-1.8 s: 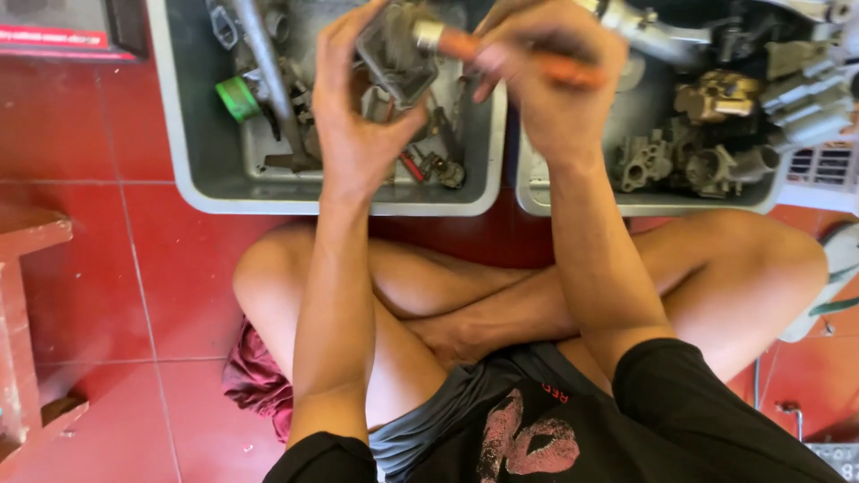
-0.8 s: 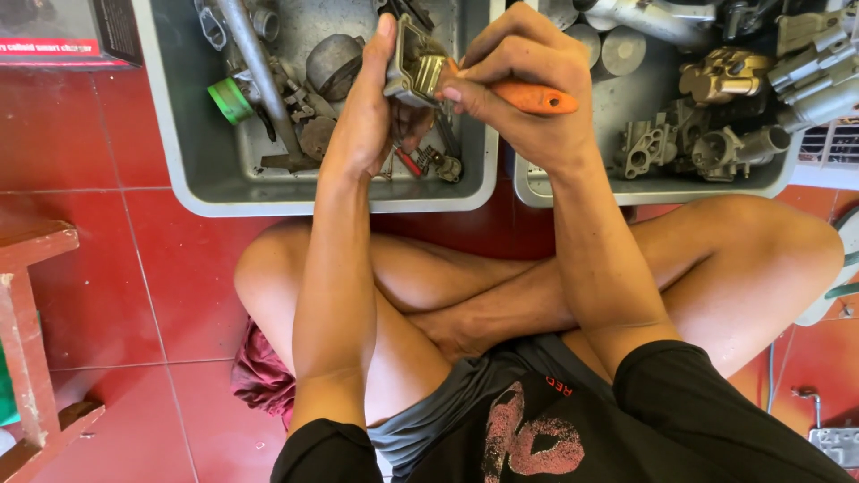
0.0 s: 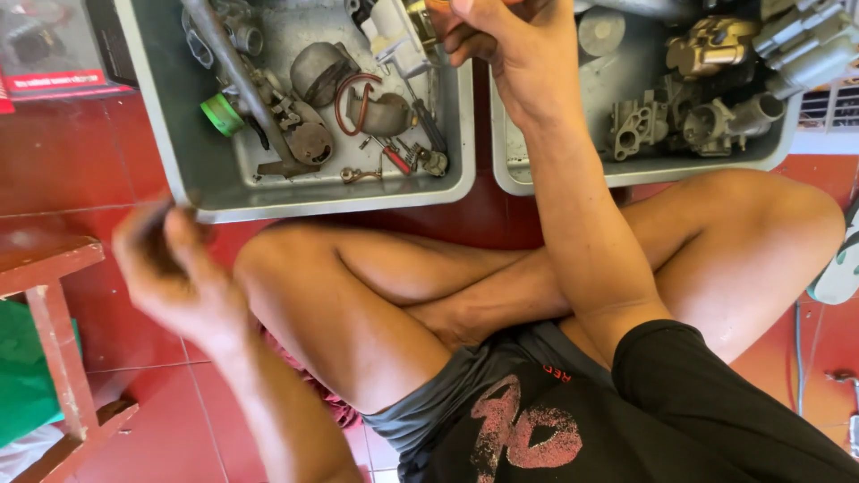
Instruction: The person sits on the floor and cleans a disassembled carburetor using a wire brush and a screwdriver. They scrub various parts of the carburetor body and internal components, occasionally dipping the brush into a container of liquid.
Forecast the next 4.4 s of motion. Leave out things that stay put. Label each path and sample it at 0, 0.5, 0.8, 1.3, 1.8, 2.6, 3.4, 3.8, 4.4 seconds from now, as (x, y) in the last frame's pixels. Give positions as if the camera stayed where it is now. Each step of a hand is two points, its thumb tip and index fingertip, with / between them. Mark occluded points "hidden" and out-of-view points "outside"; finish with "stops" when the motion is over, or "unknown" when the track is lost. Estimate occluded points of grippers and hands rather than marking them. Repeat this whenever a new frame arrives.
orange-handled brush: (450, 7) (527, 41) (652, 38) (822, 145) (836, 94) outside outside outside outside
square metal carburetor float bowl: (400, 34) (447, 68) (529, 81) (631, 64) (793, 113) (661, 114) (752, 152) (823, 247) outside
crumpled maroon rag: (319, 392) (292, 433) (276, 448) stops
left hand: (168, 215)/(169, 208) (194, 389)/(167, 377) (560, 255)/(452, 71) (678, 54)/outside (827, 78)/(798, 42) (769, 87)/outside (794, 115)/(724, 109) (856, 200)/outside outside
right hand: outside/(455, 12) (527, 25)/(513, 38) (668, 27)/(619, 43) (771, 146)/(801, 136) (837, 76)/(806, 99) outside outside outside outside

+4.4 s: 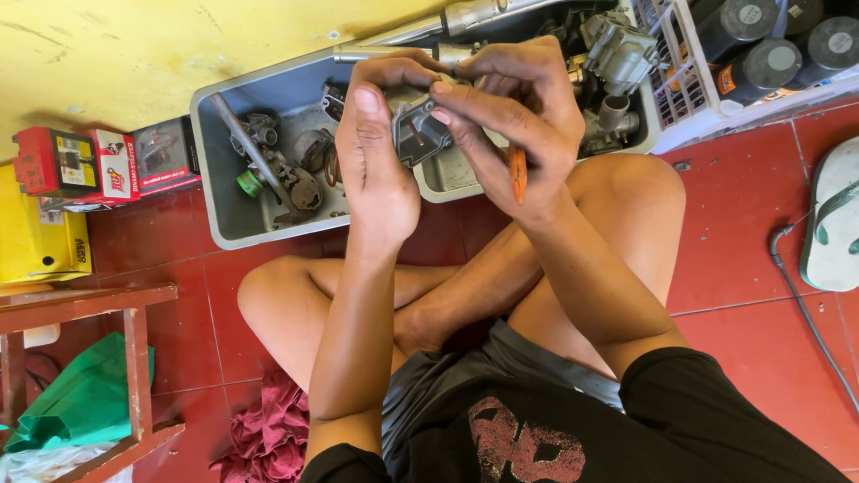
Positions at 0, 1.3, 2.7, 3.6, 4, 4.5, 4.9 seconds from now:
orange-handled brush: (515, 161) (560, 79) (472, 120) (462, 102) (477, 108) (490, 102) (481, 106)
square metal carburetor float bowl: (423, 129) (368, 82) (389, 96) (381, 103) (395, 115) (399, 118) (404, 122)
left hand: (362, 95)/(428, 81) (308, 82)/(345, 40) (361, 104)/(384, 59) (346, 104)/(374, 71) (357, 103)/(394, 83) (365, 109)/(398, 86) (374, 112)/(408, 91)
right hand: (437, 101)/(442, 88) (571, 29)/(547, 57) (432, 108)/(443, 103) (446, 89)/(478, 101) (459, 87)/(479, 104) (473, 93)/(501, 105) (469, 89)/(500, 109)

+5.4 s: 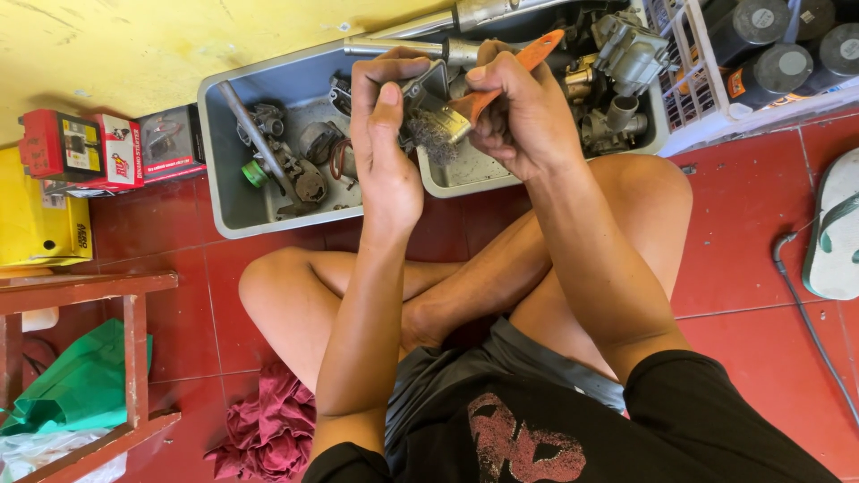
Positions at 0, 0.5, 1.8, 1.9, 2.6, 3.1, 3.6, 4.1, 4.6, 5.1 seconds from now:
orange-handled brush: (483, 94) (508, 82) (471, 120) (477, 104) (522, 77) (501, 99) (522, 98) (506, 131) (511, 122) (493, 122)
square metal carburetor float bowl: (423, 102) (446, 111) (399, 104) (399, 103) (403, 69) (414, 93) (420, 89) (424, 86) stops
left hand: (389, 91)/(422, 73) (418, 98)/(446, 84) (349, 83)/(394, 74) (353, 89)/(331, 74) (380, 89)/(389, 49) (379, 98)/(407, 66) (434, 114)/(414, 60) (422, 129)/(414, 57) (426, 129)/(407, 53) (429, 125)/(412, 52)
right hand: (475, 76)/(500, 93) (492, 59)/(515, 85) (430, 120)/(441, 113) (438, 97)/(451, 104) (490, 58)/(520, 75) (479, 67)/(501, 103) (502, 60)/(519, 101) (484, 103)/(495, 129) (498, 89)/(521, 125) (476, 91)/(494, 120)

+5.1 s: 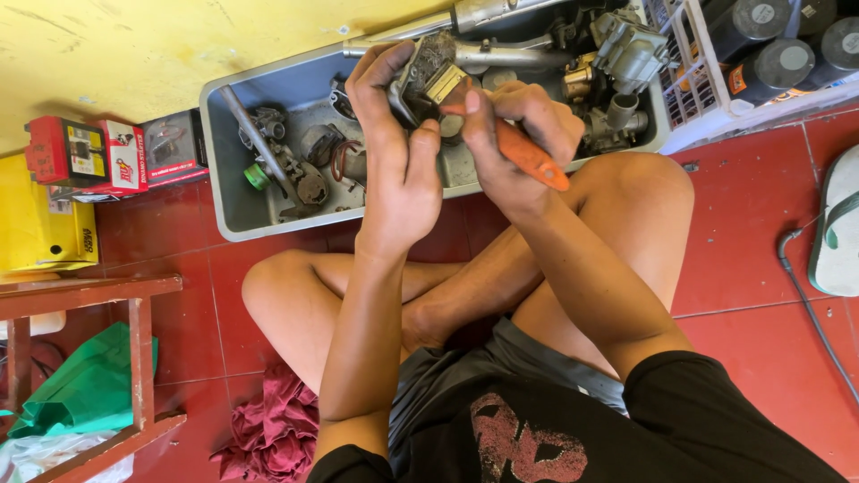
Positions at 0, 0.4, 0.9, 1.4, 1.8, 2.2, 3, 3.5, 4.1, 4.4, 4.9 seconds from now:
orange-handled brush: (490, 123) (509, 128) (510, 121) (490, 101) (507, 96) (547, 91) (598, 84) (451, 99) (354, 118) stops
square metal carburetor float bowl: (419, 83) (415, 81) (408, 80) (418, 95) (434, 115) (519, 123) (539, 141) (555, 145) (572, 148) stops
grey metal carburetor body: (263, 126) (263, 126) (263, 126) (263, 126) (263, 126) (263, 126) (263, 126) (271, 161) (260, 154) (263, 157) (258, 148)
left hand: (426, 128)/(408, 55) (424, 127)/(405, 52) (425, 106)/(391, 46) (389, 100)/(409, 65) (397, 101)/(427, 81) (546, 143)/(521, 89) (549, 135)/(556, 124) (274, 148)/(272, 143) (245, 138)/(231, 129) (257, 147)/(248, 141) (256, 132)/(243, 127)
right hand: (472, 93)/(492, 121) (499, 99)/(521, 135) (499, 93)/(525, 125) (443, 85)/(473, 98) (483, 86)/(511, 102) (633, 84)/(617, 97) (570, 90)/(582, 99) (428, 101)/(431, 98) (342, 119)/(342, 113) stops

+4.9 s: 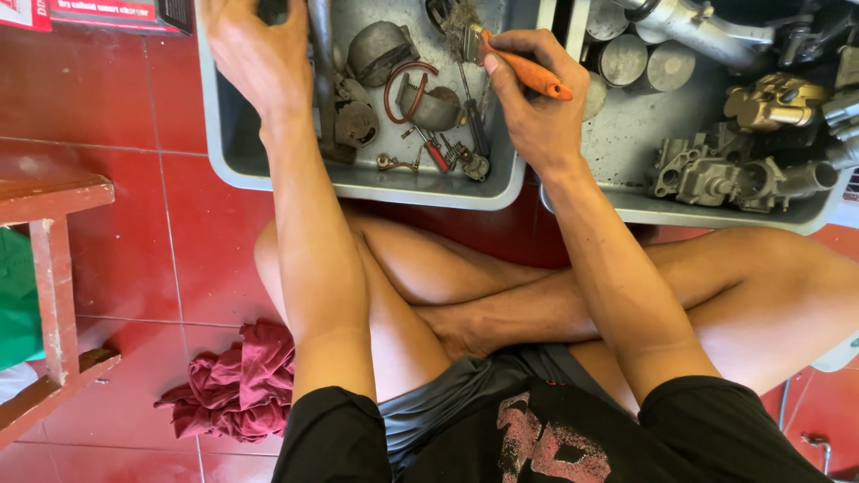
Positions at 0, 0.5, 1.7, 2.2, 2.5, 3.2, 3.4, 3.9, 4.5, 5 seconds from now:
orange-handled brush: (510, 60) (542, 54) (642, 198) (678, 216) (698, 197) (661, 213) (656, 218) (606, 224) (730, 161) (660, 197)
grey metal carburetor body: (272, 11) (286, 42) (533, 125) (559, 172) (570, 174) (559, 154) (566, 157) (545, 126) (540, 113) (552, 131)
left hand: outside (235, 61)/(253, 18) (516, 129)/(541, 89) (578, 181)/(579, 124) (586, 178)/(592, 127) (574, 160)/(567, 89) (585, 163)/(581, 108) (545, 133)/(551, 79) (526, 132)/(529, 83) (533, 135)/(544, 90)
right hand: (490, 57)/(492, 46) (531, 48)/(538, 37) (624, 198)/(632, 183) (658, 217)/(649, 218) (689, 192)/(683, 202) (637, 208)/(640, 208) (633, 216)/(631, 218) (604, 216)/(599, 228) (762, 159)/(711, 116) (603, 167)/(611, 150)

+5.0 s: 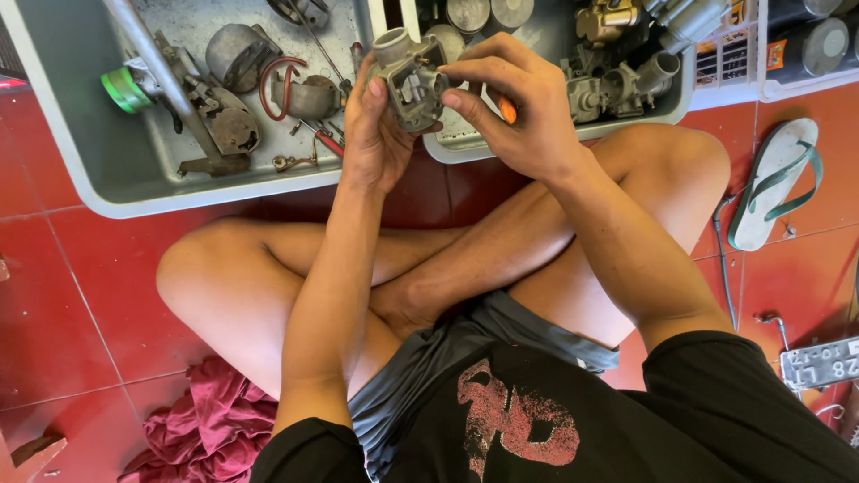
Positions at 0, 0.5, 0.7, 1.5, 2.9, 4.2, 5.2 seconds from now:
orange-handled brush: (502, 105) (497, 113) (498, 111) (496, 124) (303, 131) (258, 172) (258, 172)
grey metal carburetor body: (409, 81) (410, 77) (413, 76) (396, 82) (64, 118) (308, 97) (325, 86)
long black-handled screwdriver: (341, 81) (341, 81) (341, 81) (341, 81) (341, 81) (389, 319) (424, 295)
left hand: (378, 82)/(393, 46) (377, 84)/(389, 40) (390, 87)/(387, 29) (349, 74)/(405, 46) (13, 138)/(2, 98) (241, 88)/(316, 61) (295, 114)/(247, 30)
right hand: (443, 91)/(442, 72) (431, 104)/(445, 78) (438, 94)/(454, 75) (443, 97)/(439, 92) (339, 156)/(321, 105) (423, 315)/(401, 235) (456, 265)/(420, 217)

